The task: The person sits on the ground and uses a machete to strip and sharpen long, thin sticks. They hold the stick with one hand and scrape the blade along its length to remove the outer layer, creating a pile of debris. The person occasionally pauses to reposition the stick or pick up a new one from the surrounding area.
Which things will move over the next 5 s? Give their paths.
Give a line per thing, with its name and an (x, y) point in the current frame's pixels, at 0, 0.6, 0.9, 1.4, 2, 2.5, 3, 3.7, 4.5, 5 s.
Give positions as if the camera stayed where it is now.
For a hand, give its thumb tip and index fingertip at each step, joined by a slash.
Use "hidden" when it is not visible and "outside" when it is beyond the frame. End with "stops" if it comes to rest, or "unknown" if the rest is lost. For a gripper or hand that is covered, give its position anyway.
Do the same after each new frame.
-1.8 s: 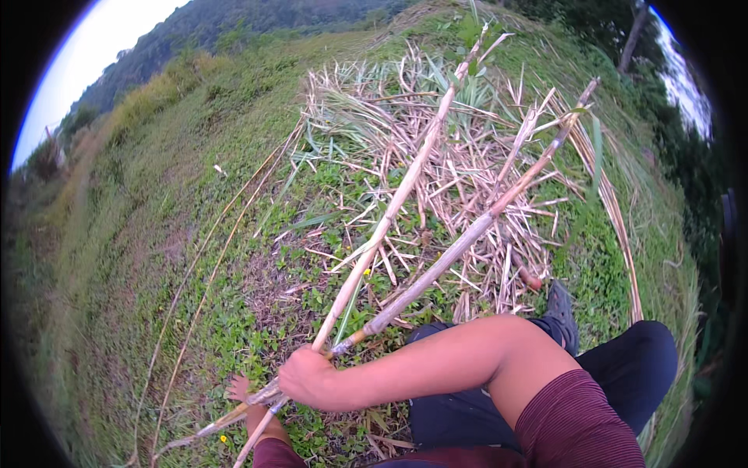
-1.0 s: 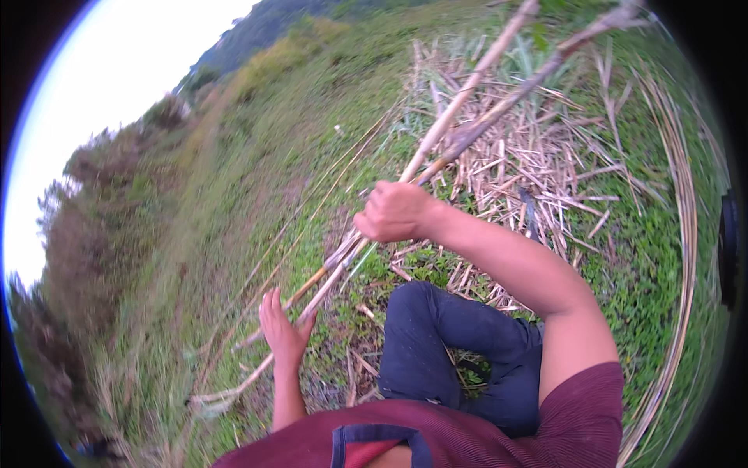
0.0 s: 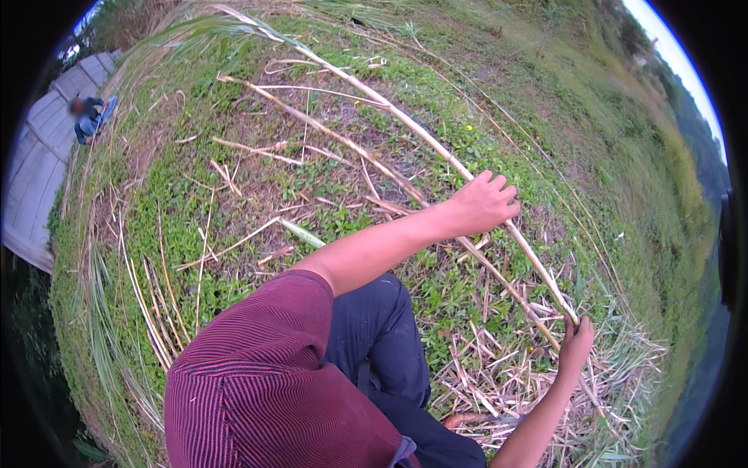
pale cane stalk with leafy tip: (450, 159) (532, 232) (510, 142) (437, 108) (437, 108) hidden hidden hidden hidden hidden
yellowish cane stalk with dry husk: (418, 197) (418, 197) (418, 197) (417, 318) (466, 336) (497, 184) hidden hidden (605, 284) (483, 290)
left hand: (500, 215)/(506, 208) (320, 111)/(323, 98) (354, 77)/(345, 74) (466, 232)/(475, 210) (407, 270)/(400, 251) (533, 243)/(499, 174) unknown
right hand: (571, 318)/(579, 321) (556, 310)/(564, 316) (565, 244)/(589, 214) (440, 363)/(445, 355) (474, 361)/(478, 354) (634, 402)/(648, 409) unknown

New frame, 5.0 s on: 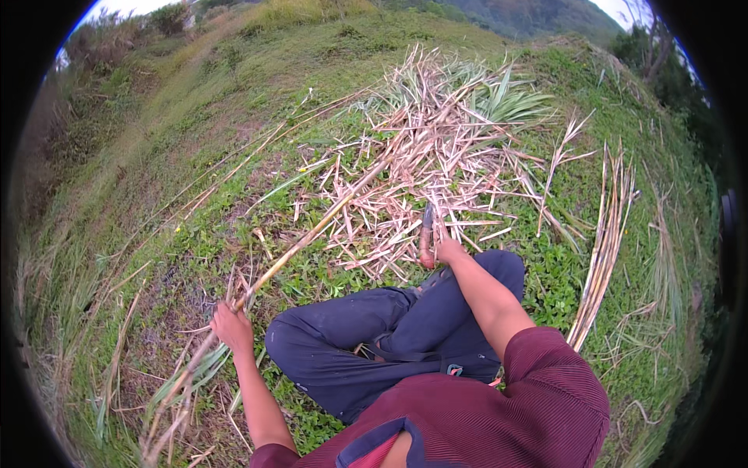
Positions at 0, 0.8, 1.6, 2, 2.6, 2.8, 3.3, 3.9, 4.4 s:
yellowish cane stalk with dry husk: (310, 236) (304, 270) (302, 278) (319, 275) (318, 271) (324, 266) (328, 279) (332, 288) (309, 287)
machete: (427, 232) (456, 209) (389, 231) (358, 257) (396, 218) (406, 190) (401, 205) (383, 225) (413, 194)
left hand: (238, 311)/(228, 307) (236, 342)/(236, 354) (290, 275)/(277, 272) (306, 304)/(299, 311) (281, 344)/(274, 353) (282, 347)/(275, 359) (281, 374)/(273, 377) (291, 378)/(283, 374) (248, 399)/(241, 395)
right hand: (428, 250)/(438, 247) (445, 207)/(441, 226) (407, 250)/(415, 248) (390, 273)/(398, 261) (421, 226)/(432, 221) (423, 216)/(433, 216) (421, 228)/(430, 226) (407, 245)/(417, 239) (426, 216)/(435, 219)

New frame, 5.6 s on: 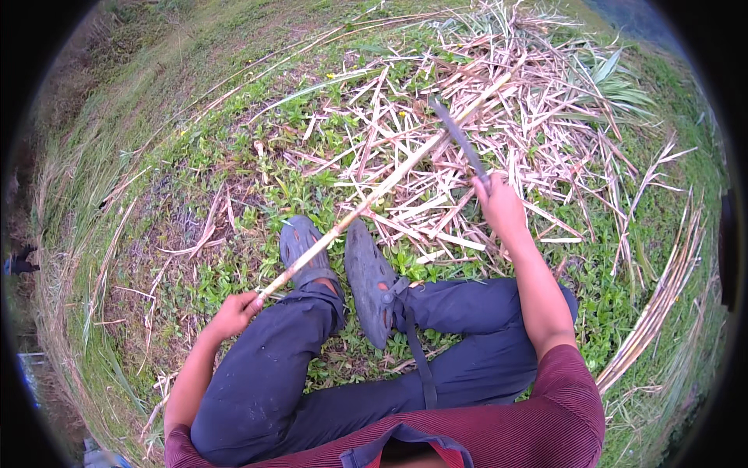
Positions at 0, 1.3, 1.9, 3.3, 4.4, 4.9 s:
yellowish cane stalk with dry husk: (330, 236) (337, 238) (334, 223) (330, 218) (324, 235) (332, 242)
machete: (463, 144) (372, 199) (397, 173) (349, 233) (434, 146) (455, 132)
left hand: (262, 302)/(253, 310) (267, 326)/(265, 326) (305, 266)/(303, 259) (279, 287)/(275, 303) (273, 283)/(273, 306) (272, 303)/(287, 322)
right hand: (475, 181)/(490, 188) (412, 231)/(427, 221) (428, 208)/(444, 204) (409, 251)/(417, 237) (448, 198)/(461, 199) (463, 172)/(477, 177)

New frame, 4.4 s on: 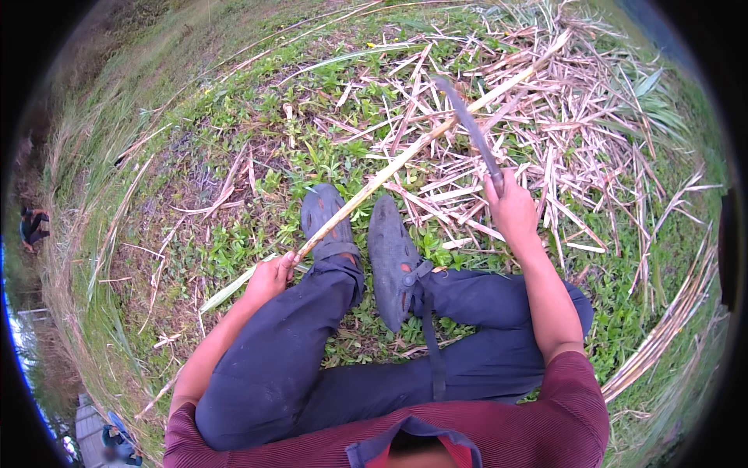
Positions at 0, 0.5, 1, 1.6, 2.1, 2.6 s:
yellowish cane stalk with dry husk: (348, 208) (355, 217) (370, 205) (372, 202) (371, 214) (366, 225)
machete: (472, 131) (495, 120) (439, 144) (444, 142) (500, 129) (491, 135)
left hand: (291, 253)/(288, 277) (287, 274)/(300, 294) (285, 280)/(295, 294) (285, 280)/(291, 298) (276, 286)/(280, 308) (267, 293)/(268, 318)
right hand: (481, 186)/(494, 189) (499, 162)/(512, 169) (477, 186)/(493, 181) (481, 186)/(497, 182) (518, 171)/(531, 177) (517, 174)/(530, 173)

